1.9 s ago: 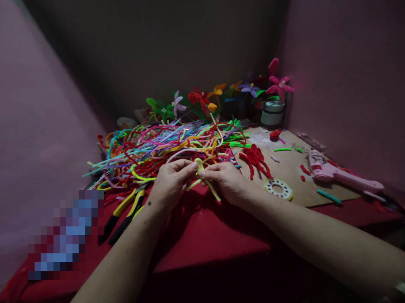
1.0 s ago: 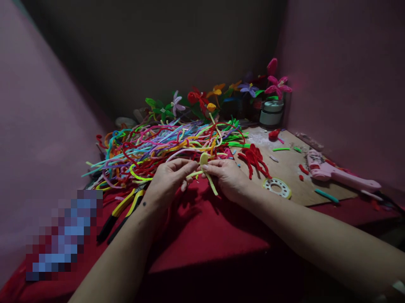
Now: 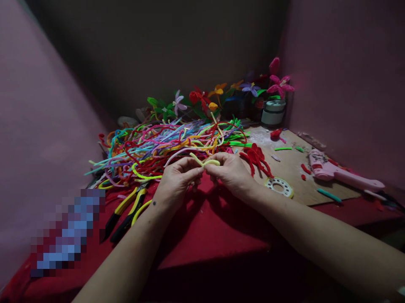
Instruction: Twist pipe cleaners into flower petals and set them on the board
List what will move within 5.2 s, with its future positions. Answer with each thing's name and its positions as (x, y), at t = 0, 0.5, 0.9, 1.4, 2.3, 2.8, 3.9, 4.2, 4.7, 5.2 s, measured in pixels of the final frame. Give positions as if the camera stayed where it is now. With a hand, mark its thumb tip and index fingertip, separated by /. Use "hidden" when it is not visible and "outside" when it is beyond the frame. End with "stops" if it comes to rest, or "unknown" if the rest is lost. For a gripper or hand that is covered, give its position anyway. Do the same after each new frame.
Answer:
pale yellow pipe cleaner petal: (205, 164) (204, 166) (206, 171) (206, 168) (205, 171) (205, 173) (208, 161) (211, 161) (202, 167) (198, 164)
left hand: (206, 169)/(205, 169) (202, 170)/(203, 169) (202, 173)/(207, 171) (202, 172)/(202, 180) (201, 176)/(203, 177) (202, 174)/(204, 180) (205, 172)/(204, 182) (202, 177)/(204, 177) (202, 168)/(205, 166) (202, 169)/(203, 170)
right hand: (208, 168)/(204, 169) (208, 170)/(206, 174) (206, 169)/(208, 172) (204, 170)/(201, 174) (206, 174)/(202, 177) (207, 173)/(215, 176) (201, 167)/(203, 170) (205, 163)/(207, 172) (198, 168)/(204, 183) (197, 172)/(201, 179)

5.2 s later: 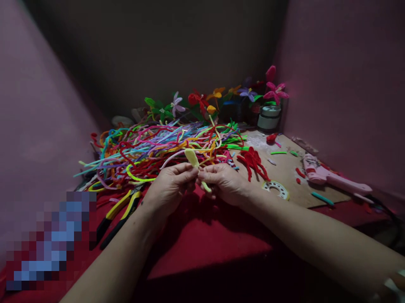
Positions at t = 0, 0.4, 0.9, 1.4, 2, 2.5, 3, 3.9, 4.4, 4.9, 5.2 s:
pale yellow pipe cleaner petal: (197, 167) (214, 151) (247, 159) stops
left hand: (202, 171)/(202, 172) (223, 155)/(218, 162) (195, 143)/(196, 144) (170, 149)/(171, 147) (174, 179)/(175, 179) (171, 175)/(173, 179) (174, 163)/(175, 160) (184, 177)/(185, 179) (164, 156)/(172, 155) (168, 149)/(172, 151) (167, 155)/(165, 160)
right hand: (196, 175)/(200, 182) (198, 237)/(202, 237) (199, 262)/(203, 254) (188, 237)/(197, 233) (189, 238)/(195, 234) (189, 238)/(196, 234) (188, 238)/(194, 236) (191, 186)/(194, 189) (200, 166)/(200, 159) (204, 158)/(201, 144) (204, 156)/(202, 140)

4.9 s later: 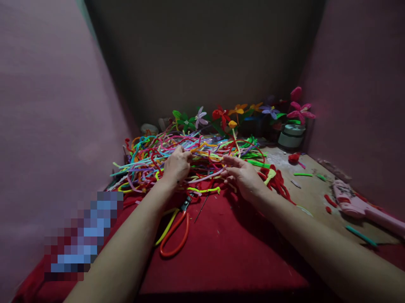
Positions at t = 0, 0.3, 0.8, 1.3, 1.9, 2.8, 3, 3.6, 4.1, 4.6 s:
pale yellow pipe cleaner: (205, 155) (204, 162) (204, 169) (208, 173) (215, 174) (240, 181) (240, 180) (248, 167) (227, 144) (241, 159)
left hand: (191, 159)/(193, 161) (191, 165)/(188, 170) (182, 173)/(183, 178) (190, 174)/(185, 178) (215, 179)/(216, 179) (214, 179)/(211, 181) (216, 179)/(214, 180) (237, 171)/(236, 177) (206, 155)/(205, 161) (224, 172)/(222, 175)
right hand: (226, 172)/(223, 157) (227, 171)/(225, 153) (234, 171)/(232, 158) (233, 177)/(222, 169) (222, 173)/(219, 175) (285, 175)/(277, 177) (284, 174)/(276, 175) (265, 161)/(261, 161) (290, 136)/(294, 132) (258, 139)/(256, 141)

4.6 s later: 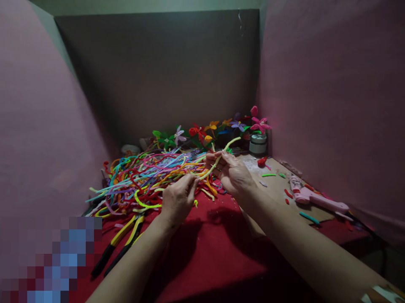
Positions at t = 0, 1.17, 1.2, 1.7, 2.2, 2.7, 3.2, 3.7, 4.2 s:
pale yellow pipe cleaner: (211, 169) (198, 181) (197, 180) (199, 186) (193, 178) (190, 180) (190, 183) stops
left hand: (199, 183)/(198, 186) (205, 183)/(209, 179) (203, 181)/(207, 178) (201, 179)/(203, 181) (200, 178)/(201, 179) (191, 174)/(189, 177) (193, 176)/(191, 186) (194, 176)/(191, 188) (194, 178)/(193, 185)
right hand: (223, 151)/(219, 154) (223, 159)/(222, 159) (222, 159)/(220, 159) (204, 173)/(201, 176) (198, 183)/(196, 191) (194, 188)/(198, 198) (200, 190)/(196, 190) (198, 198)/(198, 195) (198, 192)/(197, 195)

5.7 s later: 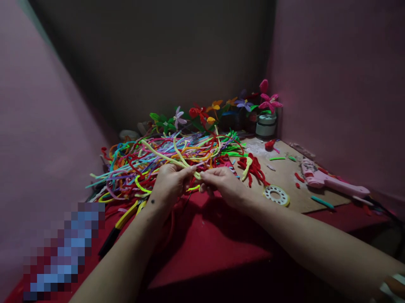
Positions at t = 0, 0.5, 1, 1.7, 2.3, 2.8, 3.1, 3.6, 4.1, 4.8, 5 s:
pale yellow pipe cleaner: (192, 171) (192, 169) (191, 172) (195, 172) (197, 172) (198, 170) (197, 172) (195, 182) (198, 172) stops
left hand: (199, 168)/(194, 180) (204, 169)/(197, 180) (195, 165)/(192, 170) (203, 169)/(198, 177) (200, 166)/(199, 175) (200, 172)/(202, 170) (198, 175)/(201, 178) (197, 183)/(190, 187) (197, 175)/(197, 169) (197, 171)/(196, 177) (196, 170)/(196, 174)
right hand: (199, 175)/(200, 189) (199, 176)/(200, 185) (197, 185)/(199, 191) (199, 181)/(202, 187) (201, 180)/(200, 186) (202, 176)/(205, 183) (202, 180)/(204, 185) (202, 186)/(201, 193) (202, 174)/(200, 177) (199, 178)/(200, 186) (198, 174)/(202, 184)

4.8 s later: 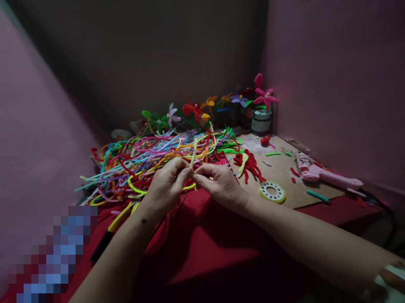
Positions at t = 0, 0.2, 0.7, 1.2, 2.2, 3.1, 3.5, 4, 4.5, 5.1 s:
pale yellow pipe cleaner: (192, 169) (191, 171) (197, 169) (191, 174) (196, 183) (196, 182) (197, 186) (207, 164) (203, 164) (211, 162)
left hand: (191, 169)/(190, 175) (189, 169)/(190, 173) (193, 173)/(195, 176) (190, 174)/(189, 178) (194, 172)/(193, 176) (197, 171)/(192, 181) (200, 172)/(194, 181) (207, 172)/(209, 181) (205, 177)/(203, 188) (213, 185)/(214, 193)
right hand: (193, 176)/(194, 185) (192, 173)/(196, 183) (195, 175)/(199, 185) (193, 177)/(192, 181) (192, 183)/(194, 187) (192, 187)/(197, 194) (192, 185)/(196, 191) (202, 163)/(203, 164) (198, 167)/(199, 168) (206, 162)/(205, 161)

